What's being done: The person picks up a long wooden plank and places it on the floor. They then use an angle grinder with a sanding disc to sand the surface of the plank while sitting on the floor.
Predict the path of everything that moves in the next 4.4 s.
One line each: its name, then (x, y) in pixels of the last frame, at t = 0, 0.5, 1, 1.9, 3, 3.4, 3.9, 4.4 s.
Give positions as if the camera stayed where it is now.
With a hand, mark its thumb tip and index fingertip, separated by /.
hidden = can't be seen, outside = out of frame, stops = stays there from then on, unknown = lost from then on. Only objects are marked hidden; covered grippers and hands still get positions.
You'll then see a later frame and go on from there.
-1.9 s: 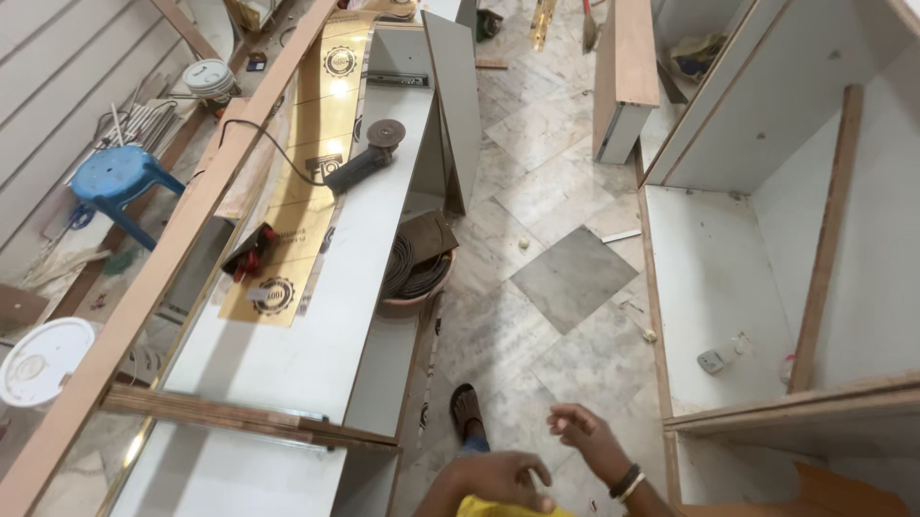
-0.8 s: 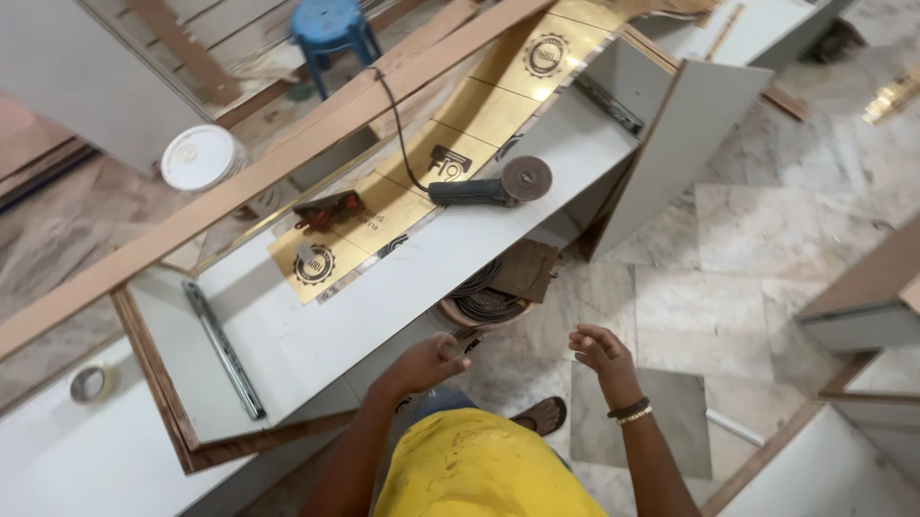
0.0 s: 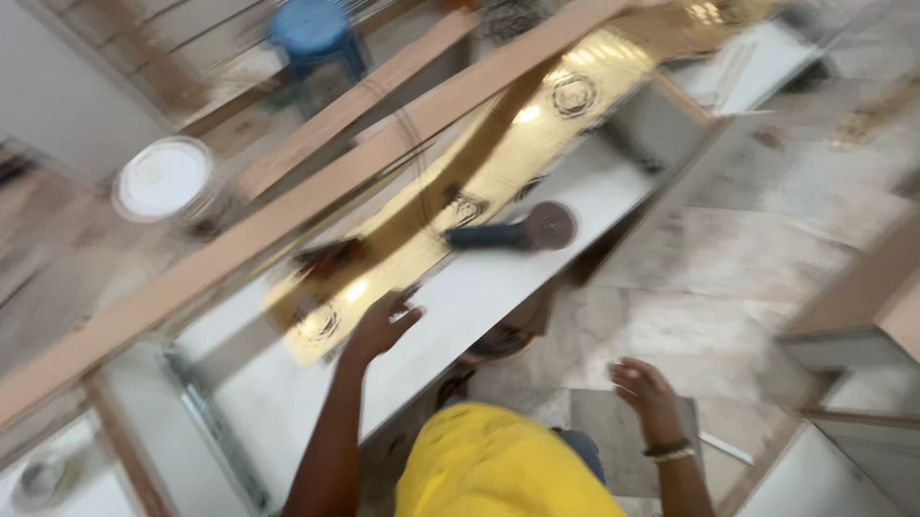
blue angle grinder with sanding disc: (513, 233) (513, 233) (477, 244) (496, 242) (574, 262) (586, 259) (590, 259) (600, 257)
left hand: (421, 311)/(407, 295) (473, 279)/(464, 258) (473, 266)/(463, 236) (478, 268)/(473, 235) (558, 279)/(552, 238) (553, 289)/(540, 265) (563, 288)/(543, 266) (569, 283)/(551, 256)
right hand: (636, 370)/(626, 362) (596, 323)/(586, 320) (611, 324)/(602, 323) (534, 302)/(526, 296) (567, 262)/(569, 244) (589, 256)/(576, 251) (599, 255)/(580, 253) (607, 251)/(588, 249)

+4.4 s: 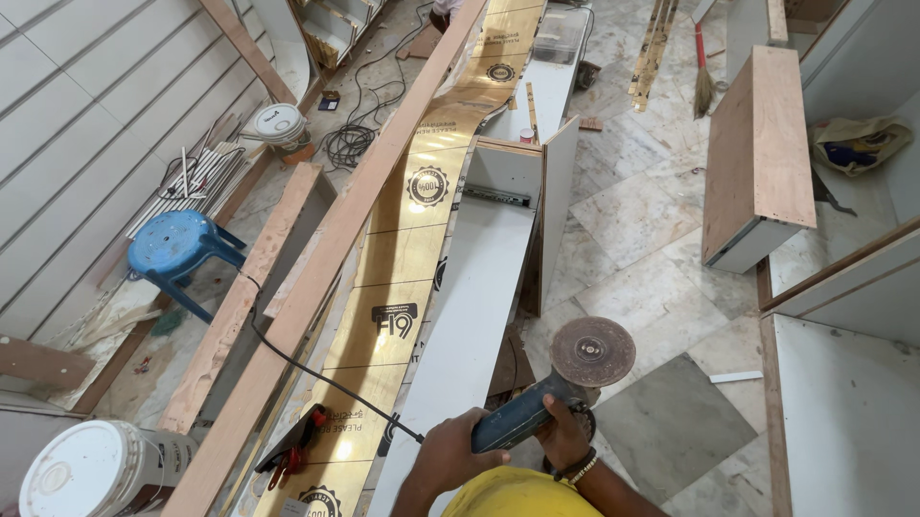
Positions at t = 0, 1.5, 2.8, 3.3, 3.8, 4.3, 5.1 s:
left hand: (507, 461)/(487, 422) (506, 469)/(487, 428) (502, 468)/(481, 429) (503, 466)/(483, 426) (505, 469)/(485, 428) (513, 480)/(491, 439) (527, 476)/(501, 426)
right hand: (549, 396)/(531, 390) (549, 403)/(532, 393) (542, 401)/(526, 395) (543, 400)/(526, 392) (545, 404)/(527, 395) (552, 414)/(535, 405) (554, 406)/(531, 400)

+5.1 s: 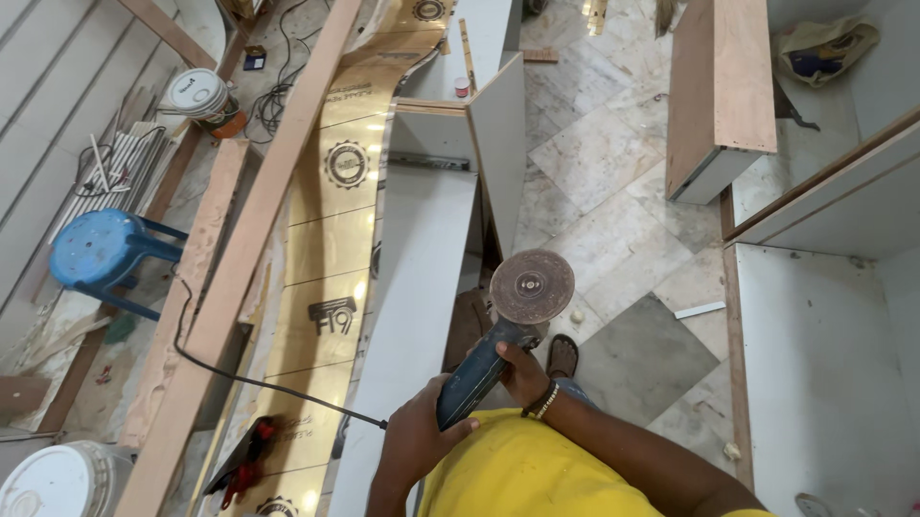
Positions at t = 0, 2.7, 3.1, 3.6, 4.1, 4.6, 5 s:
blue angle grinder with sanding disc: (496, 349) (358, 185) (363, 174) (360, 177) (354, 208) (371, 179) hidden
left hand: (479, 425)/(450, 379) (372, 238)/(347, 233) (378, 227)/(357, 223) (377, 230)/(354, 226) (361, 247)/(342, 252) (461, 131)/(475, 137) (568, 23)/(617, 27)
right hand: (503, 345)/(483, 342) (714, 190)/(697, 200) (704, 189)/(694, 204) (650, 186)/(648, 197) (608, 160)/(601, 169) (570, 69)/(557, 73) (602, 71)/(606, 44)

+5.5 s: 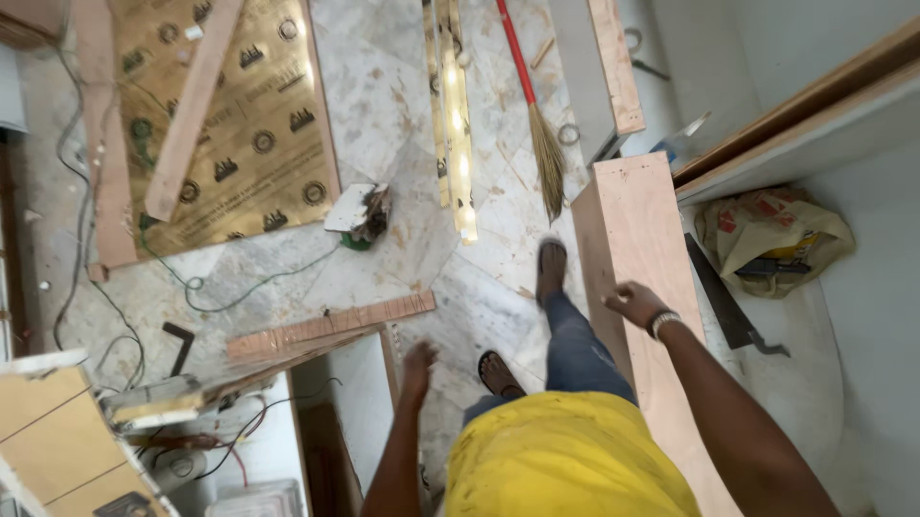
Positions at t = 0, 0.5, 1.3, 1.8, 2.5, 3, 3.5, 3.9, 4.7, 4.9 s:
long wooden plank with grey laminate face: (601, 65) (622, 15) (560, 25) (518, 44) (516, 24) (480, 24) (433, 24) (436, 26) (452, 77) (462, 105)
left hand: (421, 336)/(432, 332) (409, 319)/(406, 326) (404, 268)/(401, 270) (420, 249)/(418, 248) (504, 131)/(471, 112) (479, 100)/(450, 76) (454, 71)/(411, 57) (459, 72)/(415, 51) (452, 157)/(418, 129) (443, 209)/(415, 180)
right hand: (600, 299)/(614, 287) (620, 136)/(664, 113) (560, 116)/(599, 108) (499, 150)/(550, 146) (499, 150)/(511, 161) (449, 152)/(453, 150) (446, 123)/(440, 121) (452, 122)/(456, 118) (463, 201)/(457, 197) (536, 134)/(525, 133)

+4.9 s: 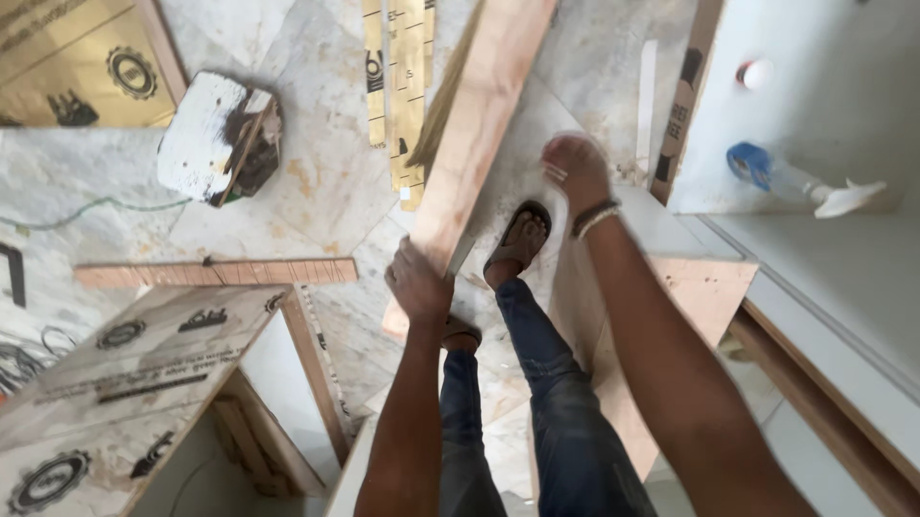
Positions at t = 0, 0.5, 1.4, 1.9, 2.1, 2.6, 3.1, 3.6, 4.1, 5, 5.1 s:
long wooden plank with grey laminate face: (474, 129) (528, 167) (507, 243) (502, 303) (528, 337) (521, 387) (477, 421) (474, 417) (477, 437) (508, 420) (508, 420)
left hand: (451, 270)/(404, 234) (398, 351)/(376, 333) (476, 436)/(439, 449) (416, 447)/(436, 421) (426, 492)/(448, 471) outside outside outside outside outside outside
right hand: (579, 141)/(560, 140) (620, 90)/(601, 99) (579, 140)/(553, 143) (619, 160)/(589, 156) (637, 188)/(603, 177) (555, 260)/(528, 265) (473, 309)/(452, 319) (461, 289)/(459, 309) (472, 334)/(478, 339) outside outside

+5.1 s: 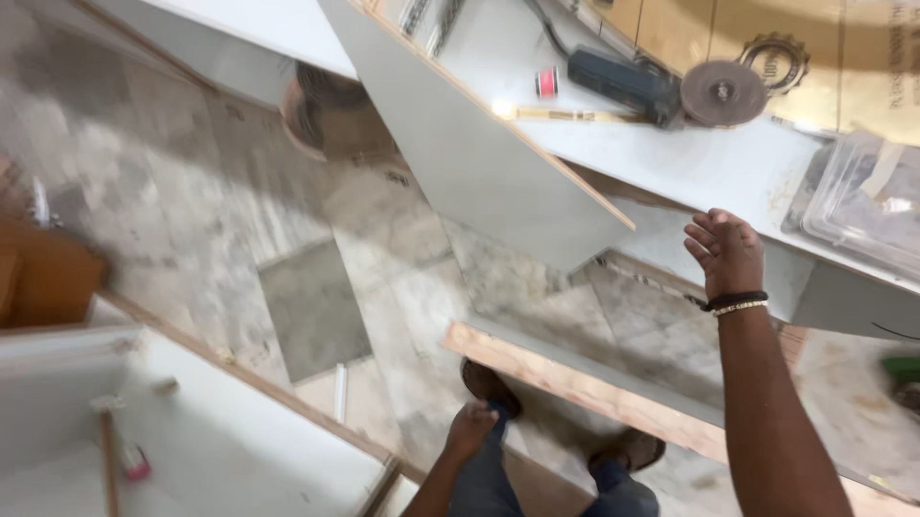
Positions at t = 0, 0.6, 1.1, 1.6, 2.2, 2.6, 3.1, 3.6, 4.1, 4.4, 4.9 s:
blue angle grinder with sanding disc: (661, 89) (661, 89) (661, 89) (661, 89) (642, 82) (621, 60) (634, 162) (531, 398) (463, 425) (436, 450) (475, 458)
left hand: (499, 412)/(485, 399) (362, 227)/(360, 218) outside (576, 42)/(602, 8) (591, 59)/(593, 36) outside outside outside outside outside outside
right hand: (717, 224)/(708, 221) (612, 241)/(598, 239) (601, 216)/(595, 214) (554, 220)/(553, 217) (478, 287)/(482, 289) (501, 112)/(515, 117) outside (554, 269)/(558, 255) (503, 286)/(510, 280) (467, 349)/(476, 343) (491, 401)/(500, 393)

